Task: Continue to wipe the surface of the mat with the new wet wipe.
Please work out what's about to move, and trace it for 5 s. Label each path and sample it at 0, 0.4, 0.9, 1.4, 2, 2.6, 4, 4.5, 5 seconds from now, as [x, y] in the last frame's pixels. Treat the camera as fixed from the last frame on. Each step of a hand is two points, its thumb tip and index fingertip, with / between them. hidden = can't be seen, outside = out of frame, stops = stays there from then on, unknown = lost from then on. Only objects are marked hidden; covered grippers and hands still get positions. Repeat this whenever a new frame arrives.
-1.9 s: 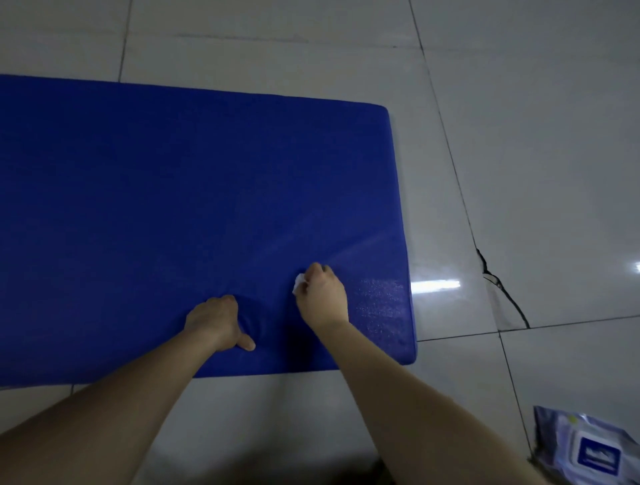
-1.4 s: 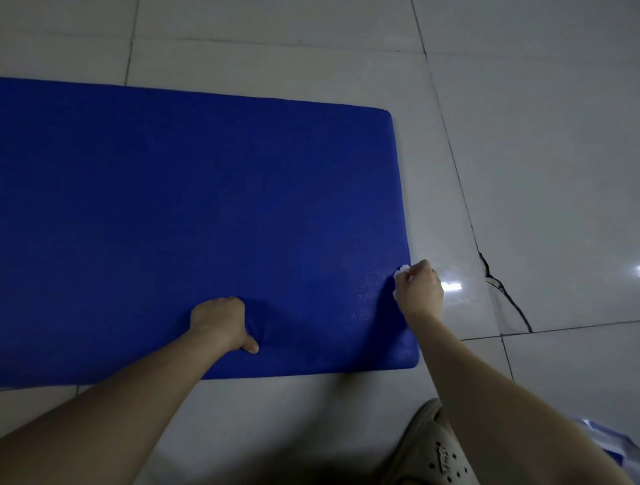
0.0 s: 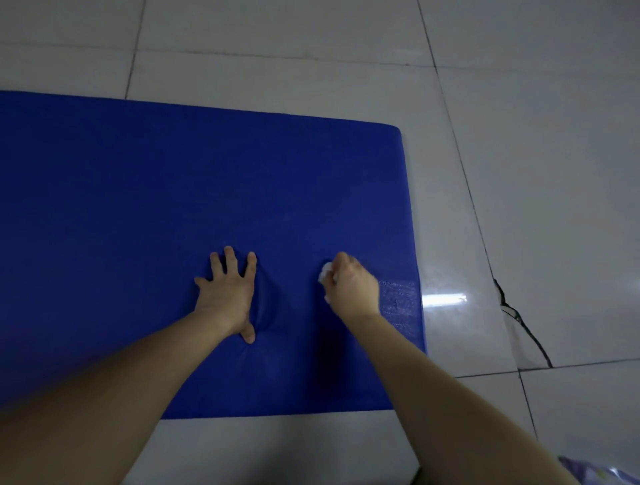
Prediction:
crumpled white wet wipe: [327, 272] [405, 268] [342, 253] [393, 268] [405, 318] [338, 278] [320, 248] [411, 250] [323, 236]
left hand: [254, 341]/[250, 249] [254, 342]/[250, 249] [255, 341]/[250, 248] [254, 345]/[251, 256] [263, 347]/[262, 253] [262, 344]/[265, 248] stops
right hand: [330, 270]/[339, 273] [408, 262]/[411, 272] [344, 252]/[351, 253] [400, 263]/[404, 266] [416, 306]/[420, 312] [343, 278]/[350, 280] [322, 248]/[329, 250] [415, 245]/[422, 248] [324, 243]/[334, 234]

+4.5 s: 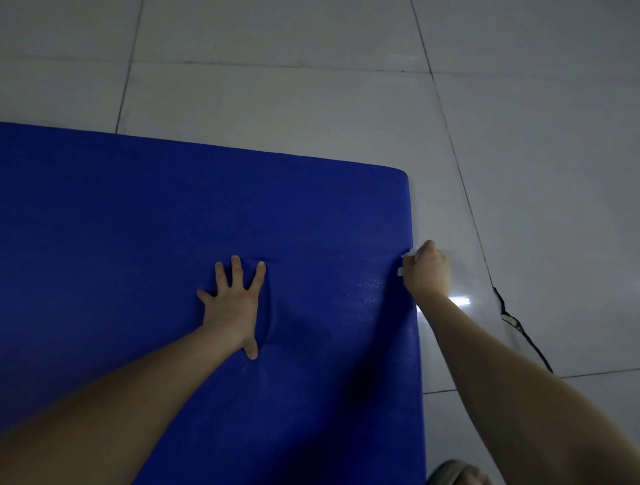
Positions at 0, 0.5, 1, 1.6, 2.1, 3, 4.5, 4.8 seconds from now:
crumpled white wet wipe: [408, 259] [318, 247] [391, 232] [409, 230] [301, 214] [313, 195] [402, 182] [329, 168]
left hand: [257, 358]/[259, 259] [259, 356]/[259, 258] [266, 324]/[259, 249] [263, 303]/[258, 215] stops
right hand: [412, 254]/[419, 258] [319, 254]/[329, 244] [393, 232]/[400, 236] [412, 230]/[418, 230] [305, 217]/[306, 217] [316, 193]/[321, 196] [406, 183]/[409, 185] [327, 173]/[324, 170]

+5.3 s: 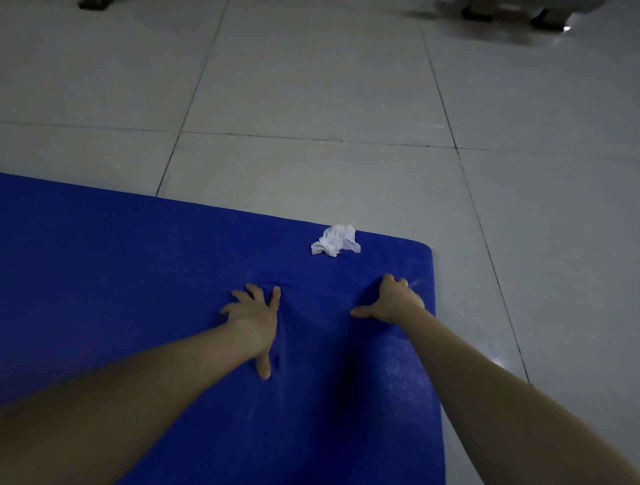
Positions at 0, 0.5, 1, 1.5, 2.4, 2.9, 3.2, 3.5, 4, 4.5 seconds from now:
crumpled white wet wipe: [336, 241] [349, 235] [267, 222] [353, 263] [352, 276] [243, 253] [354, 294] [351, 305] [215, 273] [346, 307]
left hand: [273, 371]/[272, 289] [341, 231]/[339, 235] [255, 220]/[255, 224] [344, 260]/[343, 260] [338, 281]/[346, 280] [238, 260]/[232, 254] [346, 306]/[350, 301] [330, 314]/[341, 303] [214, 275]/[202, 278] [344, 303]/[332, 312]
right hand: [350, 313]/[385, 285] [351, 311]/[376, 292] [351, 311]/[378, 285] [349, 309]/[378, 288] [352, 310]/[378, 290] [348, 309]/[380, 289] [352, 338]/[376, 310] [349, 378]/[373, 322] [349, 377]/[371, 325] [346, 377]/[368, 329]

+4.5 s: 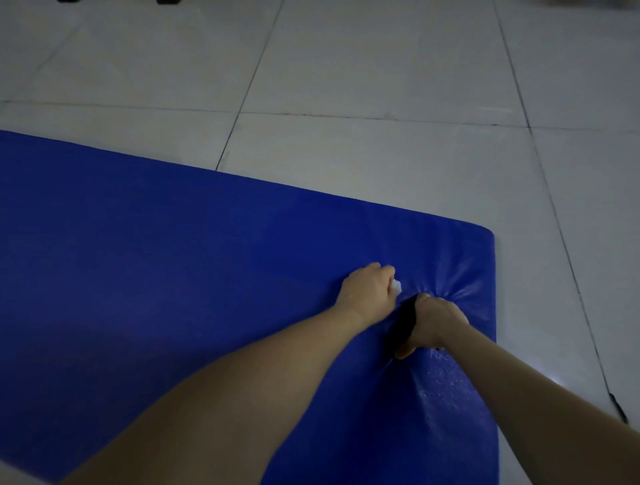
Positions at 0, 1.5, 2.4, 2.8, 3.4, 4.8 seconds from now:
crumpled white wet wipe: [396, 287] [325, 293] [320, 306] [336, 322] [323, 320] [270, 336]
left hand: [393, 283]/[381, 290] [319, 289]/[316, 295] [316, 303]/[315, 309] [337, 320]/[329, 321] [317, 316]/[313, 329] [265, 340]/[264, 344]
right hand: [392, 357]/[417, 313] [394, 358]/[419, 317] [393, 360]/[420, 319] [391, 359]/[424, 310] [385, 412]/[417, 371] [385, 412]/[417, 368]

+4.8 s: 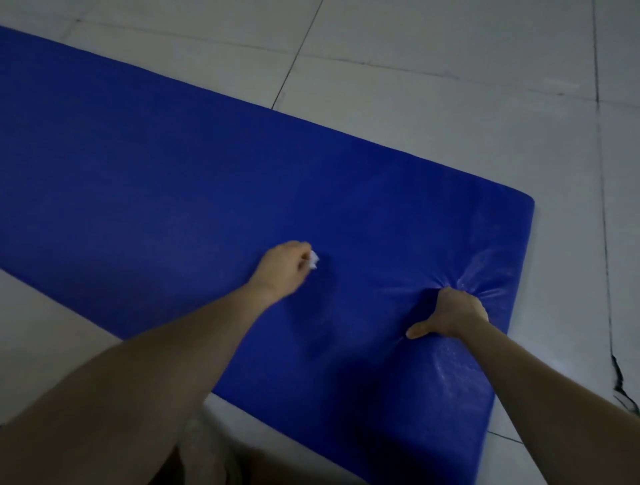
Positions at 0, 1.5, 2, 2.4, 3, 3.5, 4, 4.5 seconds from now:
crumpled white wet wipe: [312, 260] [382, 330] [276, 274] [380, 362] [260, 288] [348, 340] [284, 316] [304, 320]
left hand: [308, 263]/[306, 266] [383, 337]/[384, 341] [271, 277]/[279, 280] [382, 369]/[390, 377] [259, 294]/[255, 305] [346, 353]/[345, 351] [286, 320]/[281, 331] [301, 330]/[304, 301]
right hand: [404, 335]/[438, 307] [404, 336]/[441, 311] [406, 337]/[443, 314] [385, 406]/[408, 361] stops

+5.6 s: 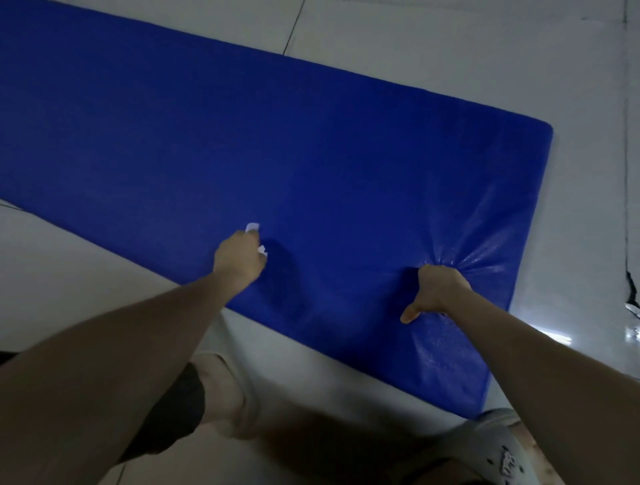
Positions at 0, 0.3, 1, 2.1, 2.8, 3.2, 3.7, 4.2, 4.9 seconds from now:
crumpled white wet wipe: [256, 238] [352, 282] [301, 263] [351, 284] [267, 266] [386, 332] [260, 272] [316, 320] [321, 289]
left hand: [260, 245]/[251, 233] [357, 296]/[359, 301] [299, 278]/[304, 274] [354, 301]/[355, 287] [278, 278]/[272, 287] [394, 357]/[396, 344] [266, 287]/[260, 297] [303, 342]/[320, 327] [320, 306]/[325, 294]

